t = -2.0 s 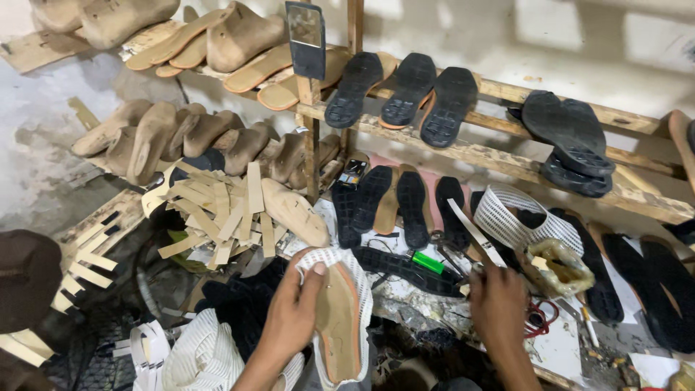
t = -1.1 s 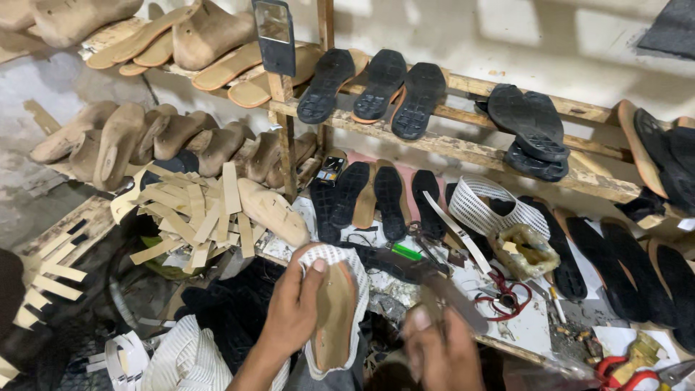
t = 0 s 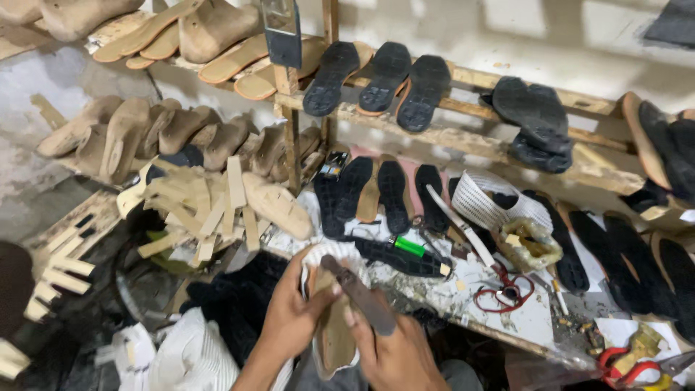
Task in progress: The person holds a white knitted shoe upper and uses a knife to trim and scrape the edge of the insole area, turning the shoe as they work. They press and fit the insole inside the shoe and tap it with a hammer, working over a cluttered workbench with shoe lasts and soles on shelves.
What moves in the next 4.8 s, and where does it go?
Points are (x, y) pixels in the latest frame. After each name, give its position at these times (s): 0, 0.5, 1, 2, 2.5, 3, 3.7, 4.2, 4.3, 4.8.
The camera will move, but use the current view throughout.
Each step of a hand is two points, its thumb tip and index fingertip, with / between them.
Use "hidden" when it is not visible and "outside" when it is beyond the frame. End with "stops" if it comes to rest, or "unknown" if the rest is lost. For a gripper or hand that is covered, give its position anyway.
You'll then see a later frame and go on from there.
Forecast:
white knitted shoe on a last: (331, 315) (316, 301) (314, 298) (351, 296) (360, 372) outside outside outside stops
hammer with black grip: (364, 310) (431, 289) (458, 285) (474, 293) stops
left hand: (340, 289)/(324, 246) (313, 279)/(299, 247) (297, 258)/(291, 236) (336, 270)/(340, 259) (348, 355)/(351, 343) (329, 377)/(332, 387) (332, 374)/(340, 382) (340, 384)/(342, 390) stops
right hand: (362, 323)/(360, 289) (416, 291)/(417, 283) (432, 289)/(438, 271) (389, 338)/(389, 307) (395, 356)/(386, 346) (399, 382)/(396, 383) (406, 386)/(390, 379) outside/(388, 383) outside/(390, 385) outside

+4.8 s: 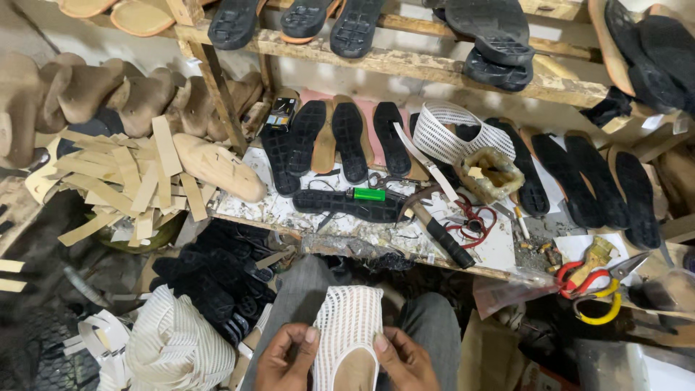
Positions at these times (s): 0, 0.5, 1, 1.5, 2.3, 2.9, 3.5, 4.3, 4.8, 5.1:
white knitted shoe on a last: (349, 348) (335, 347) (328, 342) (324, 341) (301, 252) (326, 266) (329, 271) (311, 273) (289, 275) (290, 273)
hammer with black grip: (439, 230) (439, 230) (439, 230) (439, 230) (439, 230) (439, 230) (439, 230) (439, 230) (426, 221) (432, 216)
left hand: (315, 334)/(316, 338) (305, 337)/(328, 323) (327, 319)/(353, 311) (323, 306)/(351, 301) (297, 229)/(287, 220) (324, 254)/(300, 225) (334, 264)/(317, 227) (311, 251)/(301, 223) (282, 247)/(277, 225) (279, 242)/(273, 222)
right hand: (381, 336)/(371, 333) (366, 334)/(356, 334) (361, 332)/(347, 331) (355, 322)/(341, 318) (317, 247)/(327, 215) (349, 247)/(349, 221) (354, 253)/(356, 232) (353, 267)/(334, 259) (411, 234)/(419, 214) (426, 226)/(430, 205)

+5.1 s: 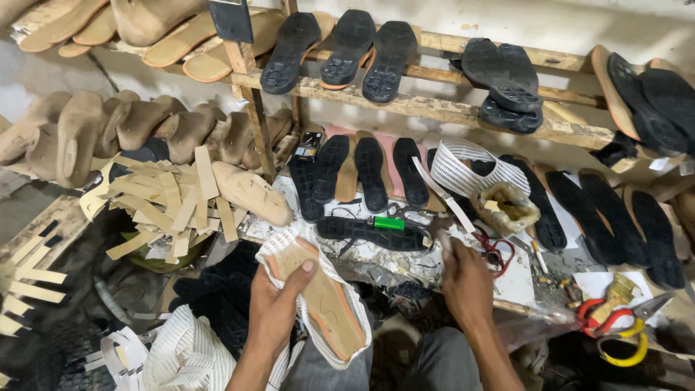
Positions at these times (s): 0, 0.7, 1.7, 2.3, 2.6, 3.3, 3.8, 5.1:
white knitted shoe on a last: (316, 295) (310, 301) (302, 274) (322, 334) (326, 325) (327, 336) (320, 338) (325, 325)
hammer with black grip: (451, 248) (362, 313) (456, 263) (457, 271) stops
green lighter: (388, 223) (388, 223) (388, 223) (388, 226) (367, 242) (356, 272) (360, 298) (356, 297)
left hand: (308, 264)/(302, 246) (296, 270)/(290, 250) (281, 250)/(266, 226) (339, 308)/(322, 279) (321, 291)/(318, 269) (322, 292)/(325, 269) (317, 295)/(322, 285) (341, 323)/(335, 271)
right hand: (445, 256)/(449, 237) (362, 315)/(365, 294) (431, 270)/(434, 247) (376, 229)/(376, 213) (360, 245)/(367, 230) (344, 270)/(347, 268) (359, 301)/(355, 296) (364, 285)/(363, 286)

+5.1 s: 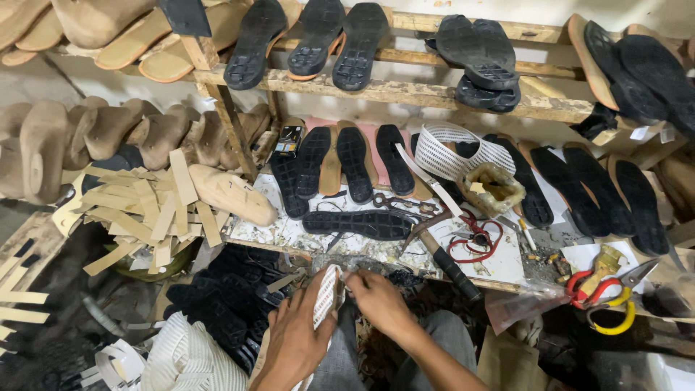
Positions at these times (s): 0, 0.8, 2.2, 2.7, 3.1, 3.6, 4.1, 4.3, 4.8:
white knitted shoe on a last: (317, 320) (320, 320) (313, 325) (321, 321) (324, 321) (325, 322) (317, 331) (321, 329) (309, 334)
green lighter: (347, 289) (345, 295) hidden (441, 208) stops
metal pincers: (404, 205) (404, 205) (392, 200) (388, 215) (347, 260) (348, 261) (339, 299) (338, 297) (331, 305)
left hand: (333, 318)/(323, 265) (332, 318)/(323, 266) (301, 285)/(303, 262) (311, 285)/(312, 263) (314, 288)/(316, 263) (318, 290)/(318, 266) (305, 294)/(309, 281) (310, 294)/(314, 282) (312, 299)/(314, 287)
right hand: (355, 276)/(354, 277) (354, 281)/(350, 285) (394, 209)/(396, 203) (385, 215)/(391, 211) (339, 270)/(349, 255) (339, 272)/(341, 274) (353, 314)/(354, 295) (356, 317)/(354, 297) (353, 318)/(348, 304)

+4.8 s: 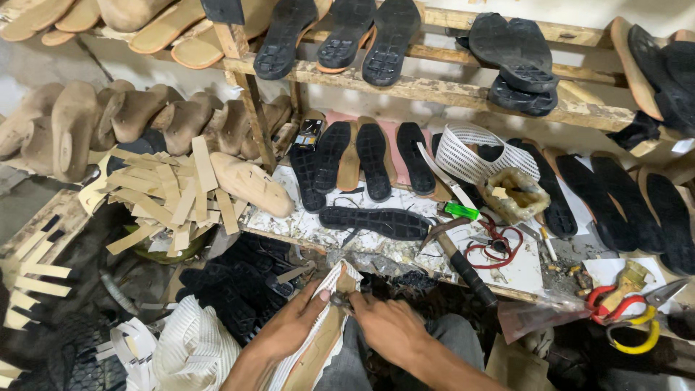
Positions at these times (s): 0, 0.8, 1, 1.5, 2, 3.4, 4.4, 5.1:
white knitted shoe on a last: (320, 328) (317, 331) (317, 331) (335, 333) (315, 338) (333, 336) (351, 306) (353, 310)
metal pincers: (345, 301) (345, 296) (347, 296) (356, 299) (349, 298) (361, 302) (365, 262) (368, 266)
left hand: (326, 293)/(327, 281) (323, 288)/(328, 282) (329, 292)/(337, 286) (338, 307)/(330, 282) (331, 293)/(342, 292) (341, 299)/(337, 280) (344, 268)/(339, 236) (347, 270)/(344, 239)
right hand: (366, 315)/(360, 301) (347, 308)/(353, 301) (353, 307)/(359, 299) (373, 322)/(377, 318) (353, 310)/(360, 303) (370, 323)/(380, 316) (396, 283)/(384, 249) (399, 294)/(396, 272)

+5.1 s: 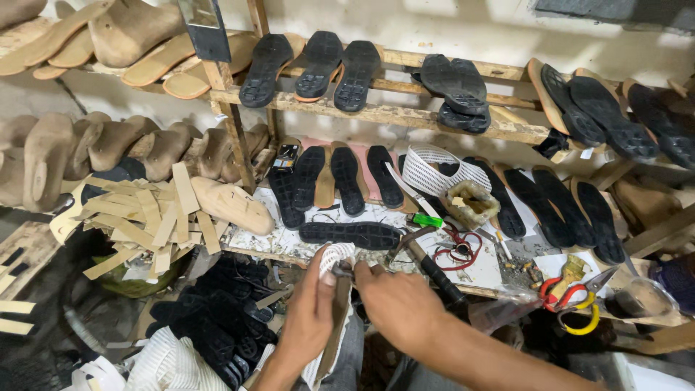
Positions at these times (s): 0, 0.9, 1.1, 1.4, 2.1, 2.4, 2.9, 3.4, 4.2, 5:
white knitted shoe on a last: (335, 313) (321, 325) (316, 331) (319, 333) (305, 332) (330, 336) (314, 339) (305, 303) (309, 290) (309, 295)
hammer with black grip: (430, 267) (430, 267) (430, 267) (430, 267) (430, 267) (430, 267) (430, 267) (427, 252) (423, 228) (355, 328)
metal pincers: (346, 270) (327, 287) (320, 290) (326, 290) (327, 297) (353, 327) (333, 336) (406, 222) stops
left hand: (327, 276)/(323, 249) (307, 279)/(312, 261) (301, 282)/(304, 264) (303, 292)/(301, 267) (284, 300)/(282, 277) (317, 321)/(317, 293) (310, 309)/(318, 290) (281, 257)/(285, 245) (293, 244)/(302, 231) (273, 254)/(295, 251)
right hand: (376, 294)/(372, 275) (354, 306)/(350, 283) (349, 308)/(344, 284) (355, 311)/(345, 286) (331, 316)/(335, 308) (349, 349)/(354, 347) (325, 348)/(323, 345) (402, 234)/(409, 214) (418, 233)/(416, 231) (338, 307)/(332, 291)

